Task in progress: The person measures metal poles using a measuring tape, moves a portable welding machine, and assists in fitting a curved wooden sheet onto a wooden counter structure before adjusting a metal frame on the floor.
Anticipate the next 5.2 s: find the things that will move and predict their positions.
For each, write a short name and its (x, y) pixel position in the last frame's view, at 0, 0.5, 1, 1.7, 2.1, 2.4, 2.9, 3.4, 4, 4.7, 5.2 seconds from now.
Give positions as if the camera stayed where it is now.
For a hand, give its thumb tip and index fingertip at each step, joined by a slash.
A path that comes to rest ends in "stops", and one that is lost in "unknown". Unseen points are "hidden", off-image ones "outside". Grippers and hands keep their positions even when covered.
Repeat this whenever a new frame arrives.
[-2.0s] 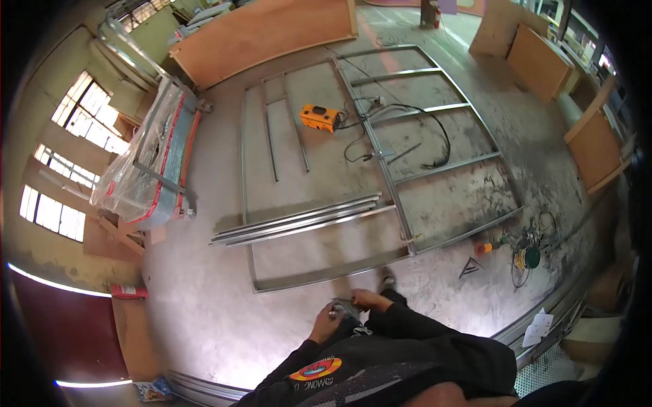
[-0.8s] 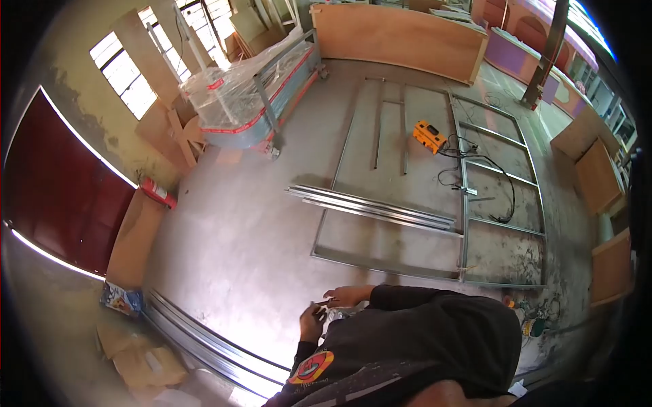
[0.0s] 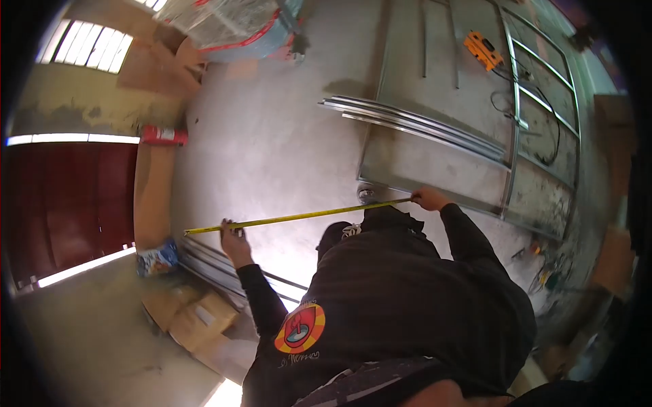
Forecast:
yellow and black measuring tape: (416, 197) (381, 189) (296, 219) (309, 108) (323, 94) (350, 106) (371, 115) (370, 113) (343, 109) (316, 110) (316, 110)
left hand: (223, 224)/(226, 219) (249, 112)/(260, 117) (308, 50)/(313, 56) (329, 99)/(325, 103) (290, 79)/(295, 71) (276, 78)/(287, 69) (287, 75)/(297, 67) (290, 75)/(300, 67) (287, 75)/(297, 67) stops
right hand: (414, 200)/(413, 199) (383, 194)/(384, 195) (309, 232)/(306, 234) (311, 103)/(309, 108) (334, 90)/(333, 95) (362, 105)/(360, 108) (383, 115)/(382, 116) (381, 114)/(380, 114) (353, 109)/(350, 111) (320, 108)/(317, 111) (320, 107)/(318, 113)

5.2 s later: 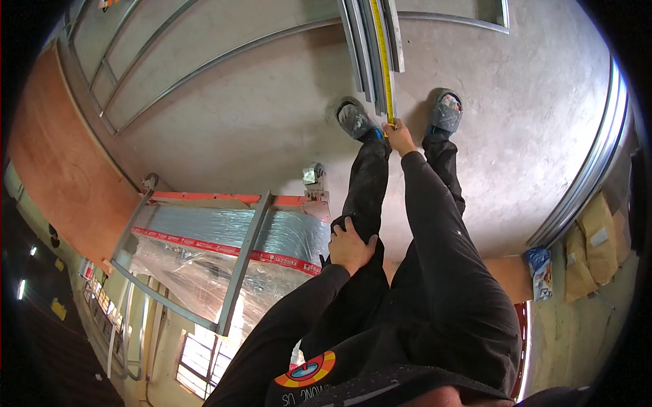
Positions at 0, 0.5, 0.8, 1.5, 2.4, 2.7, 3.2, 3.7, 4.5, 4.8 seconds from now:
yellow and black measuring tape: (390, 129) (389, 129) (389, 129) (390, 128) (417, 161) (482, 198) (530, 224) (534, 254) (532, 232) (532, 243)
left hand: (373, 237)/(345, 219) (375, 236)/(346, 218) (374, 236)/(346, 218) (375, 237)/(347, 219) (378, 241)/(352, 224) (376, 247)/(359, 233) (357, 277)/(353, 268) (368, 281)/(362, 266) unknown
right hand: (384, 123)/(392, 122) (383, 122)/(390, 121) (384, 123)/(391, 122) (383, 123)/(391, 121) (412, 147)/(414, 147) (482, 181)/(477, 176) (528, 203)/(527, 208) (532, 241)/(531, 241) (530, 234)/(529, 220) (534, 247)/(534, 228)

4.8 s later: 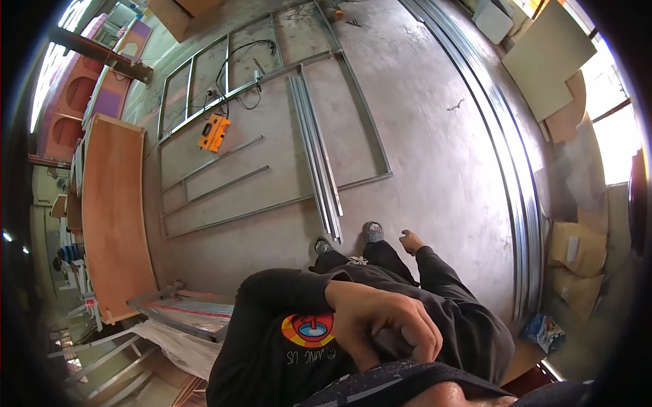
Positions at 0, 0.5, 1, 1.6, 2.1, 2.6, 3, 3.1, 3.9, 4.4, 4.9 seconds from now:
left hand: (365, 384)/(410, 376) (385, 363)/(451, 352) (332, 386)/(379, 373) (305, 391)/(367, 358) (302, 389)/(383, 342) (298, 391)/(374, 345) (296, 389)/(373, 341) (297, 390)/(369, 344) (280, 398)/(319, 406) (268, 401)/(308, 402) (288, 388)/(379, 375)
right hand: (400, 237)/(402, 234) (404, 247)/(406, 247) (404, 240)/(406, 247) (401, 237)/(405, 239) (403, 235)/(403, 239) (406, 239)/(406, 237) (403, 231)/(406, 238) (403, 232)/(405, 239) (403, 234)/(405, 240) (405, 234)/(408, 240) (409, 240)/(412, 238)

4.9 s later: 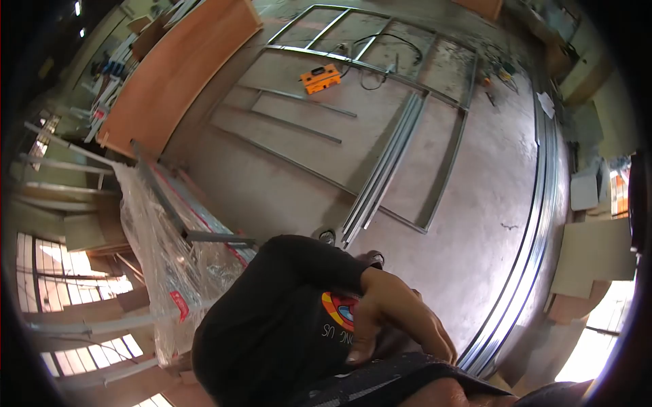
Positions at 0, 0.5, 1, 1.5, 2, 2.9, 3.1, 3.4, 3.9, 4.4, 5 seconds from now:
left hand: (350, 361)/(441, 377) (402, 345)/(417, 338) (394, 342)/(405, 333) (337, 360)/(411, 342) (390, 363)/(420, 341) (316, 241)/(309, 247) (303, 244)/(300, 252) (321, 238)/(319, 241) (318, 241)/(315, 247) (321, 242)/(317, 245) (319, 247)/(316, 250)
right hand: (402, 292)/(405, 292) (409, 284)/(411, 286) (411, 280)/(412, 282) (412, 278)/(414, 278) (413, 280)/(415, 278) (421, 275)/(419, 283) (420, 271)/(418, 278) (417, 271)/(416, 278) (416, 279)/(414, 284) (415, 277)/(414, 278) (414, 283)/(414, 283)

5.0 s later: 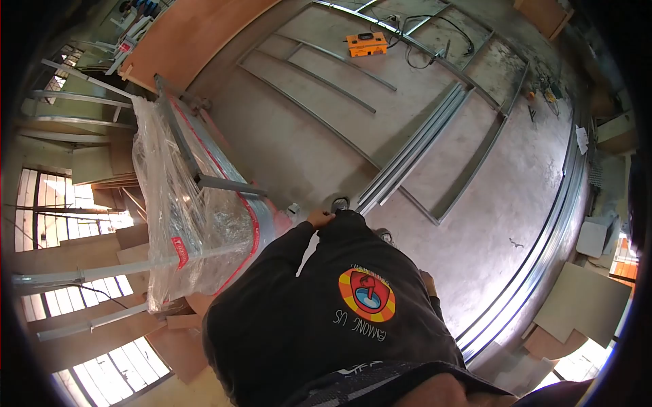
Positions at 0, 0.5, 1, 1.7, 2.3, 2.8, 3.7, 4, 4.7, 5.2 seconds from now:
yellow and black measuring tape: hidden (412, 275) (411, 277) (410, 281) hidden hidden hidden hidden hidden (366, 220)
left hand: (334, 215)/(330, 217) (329, 217)/(323, 216) (344, 195)/(340, 198) (340, 203)/(335, 207) (341, 210)/(336, 214) (318, 204)/(313, 206) (124, 114)/(139, 120) (144, 128)/(149, 141) (134, 114)/(141, 114) (183, 130)/(212, 133)
right hand: (417, 273)/(417, 273) (412, 269)/(409, 275) (396, 285)/(396, 278) (414, 270)/(408, 277) (407, 272)/(405, 272) (402, 252)/(402, 245) (366, 211)/(367, 216) (368, 220)/(371, 222) (361, 216)/(365, 220) (356, 217)/(365, 221)

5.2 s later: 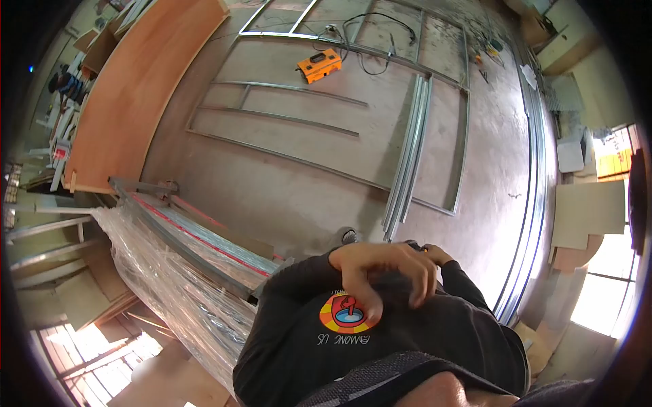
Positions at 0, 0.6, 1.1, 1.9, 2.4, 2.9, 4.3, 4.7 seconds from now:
yellow and black measuring tape: (425, 251) (418, 249) (422, 232) (411, 171) (347, 103) (209, 185) (185, 233) (185, 233)
left hand: (371, 326)/(412, 306) (357, 234)/(350, 229) (337, 231)/(329, 225) (358, 202)/(352, 198) (354, 104)/(346, 116) (218, 187)/(212, 189) (286, 142)/(282, 148) (288, 129)/(286, 136)
right hand: (417, 254)/(422, 252) (413, 250)/(418, 249) (419, 227)/(421, 229) (407, 171)/(406, 166) (356, 121)/(341, 104) (321, 128)/(314, 122) (391, 105)/(393, 107) (395, 90)/(397, 94)

